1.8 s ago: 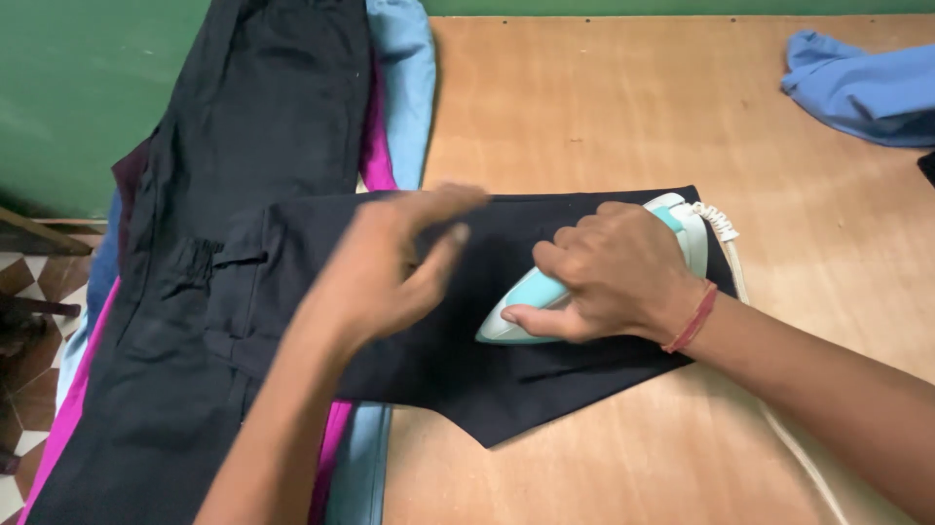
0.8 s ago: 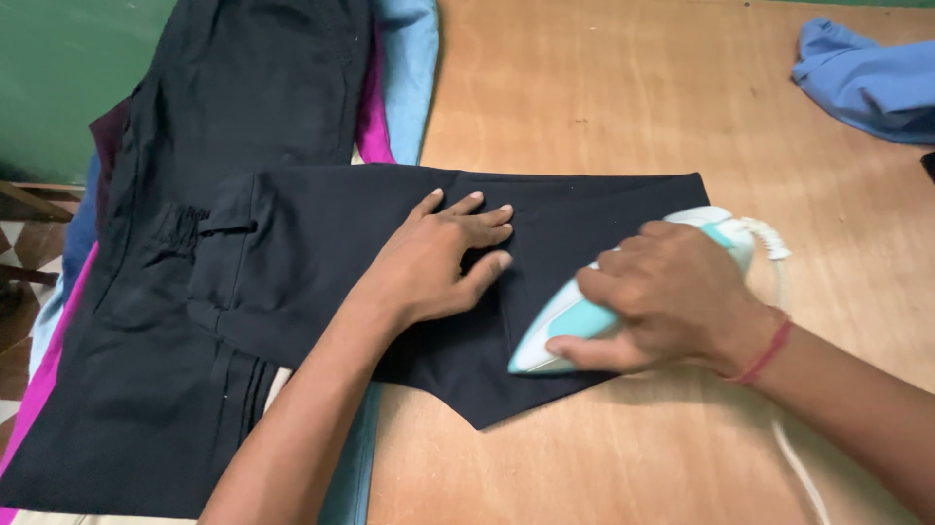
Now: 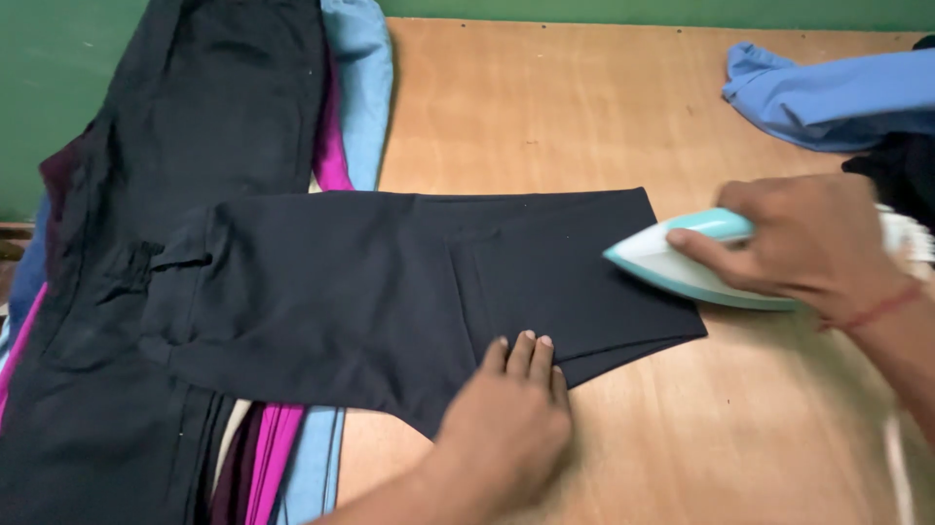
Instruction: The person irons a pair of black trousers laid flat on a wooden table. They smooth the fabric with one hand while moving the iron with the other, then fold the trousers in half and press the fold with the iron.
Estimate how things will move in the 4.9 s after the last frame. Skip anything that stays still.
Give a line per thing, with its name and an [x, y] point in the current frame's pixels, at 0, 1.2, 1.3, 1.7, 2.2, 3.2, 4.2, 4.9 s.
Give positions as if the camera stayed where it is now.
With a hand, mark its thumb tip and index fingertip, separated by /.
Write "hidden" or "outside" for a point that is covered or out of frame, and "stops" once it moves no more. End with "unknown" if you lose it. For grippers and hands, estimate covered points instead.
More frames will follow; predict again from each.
white and teal iron: [745, 262] [590, 160] [633, 172] [656, 255] [656, 255] [611, 258] stops
left hand: [539, 420]/[544, 353] [563, 499]/[554, 369] [561, 513]/[554, 370] [562, 442]/[554, 367] [561, 426]/[555, 365] [495, 381]/[452, 384] [455, 299]/[466, 290] [446, 271]/[466, 255]
right hand: [673, 240]/[728, 227] [507, 150]/[573, 133] [548, 159]/[619, 143] [583, 250]/[650, 243] [581, 246]/[650, 247] [530, 269]/[601, 254] [533, 279]/[605, 259] [533, 278]/[602, 258]

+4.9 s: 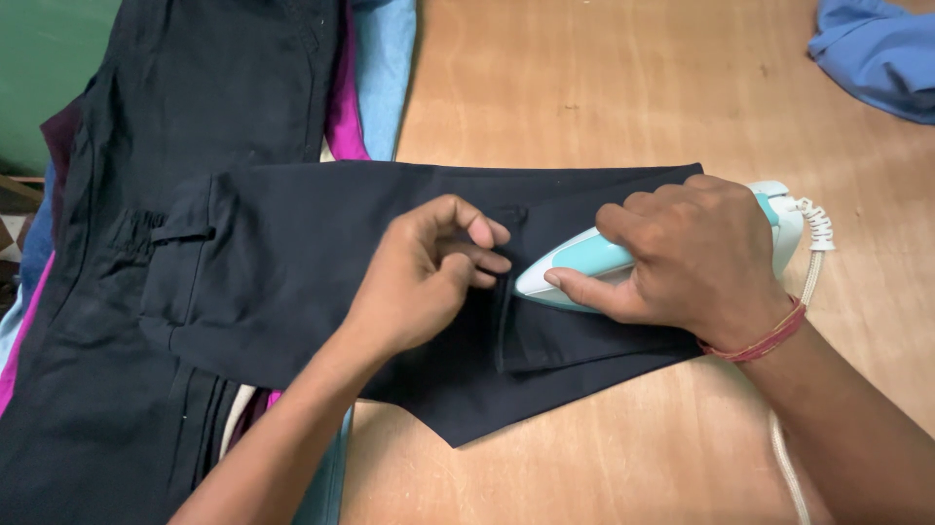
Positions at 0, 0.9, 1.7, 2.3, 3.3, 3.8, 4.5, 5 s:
white and teal iron: [657, 257] [653, 252] [624, 267] [587, 284] [558, 315] [524, 343] [537, 343] [744, 236]
left hand: [460, 261]/[483, 244] [487, 360]/[483, 207] [482, 363]/[476, 210] [488, 384]/[470, 214] [447, 359]/[460, 206] [399, 274]/[462, 212] [403, 260]/[457, 211] [490, 288]/[471, 205]
right hand: [558, 274]/[642, 254] [558, 263]/[638, 244] [552, 297]/[625, 263] [531, 309]/[591, 264] [516, 329]/[578, 285] [507, 373]/[559, 311] [504, 336]/[576, 296] [668, 168]/[747, 152]

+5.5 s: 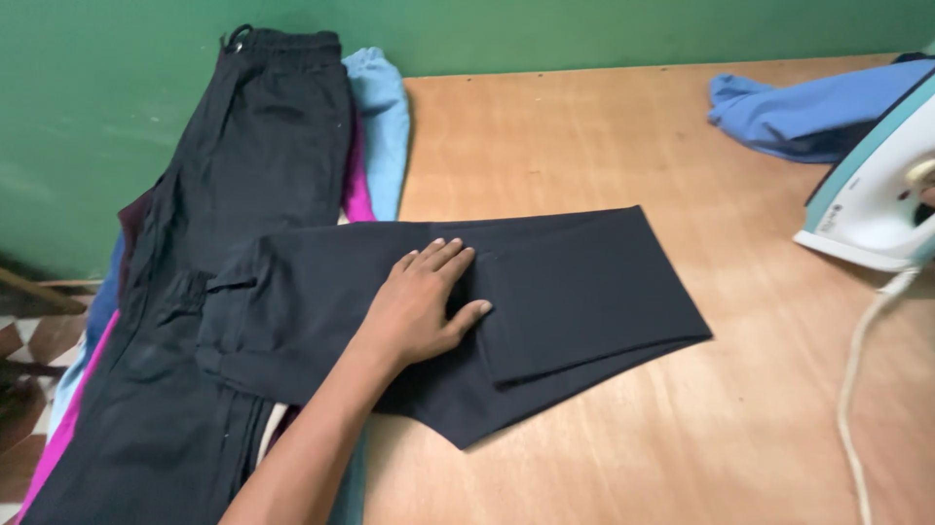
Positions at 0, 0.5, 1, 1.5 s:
white and teal iron: [809, 239] outside [891, 247] [891, 247]
left hand: [483, 306]/[463, 248] [489, 297]/[471, 247] [458, 295]/[443, 258] [256, 263]/[220, 276]

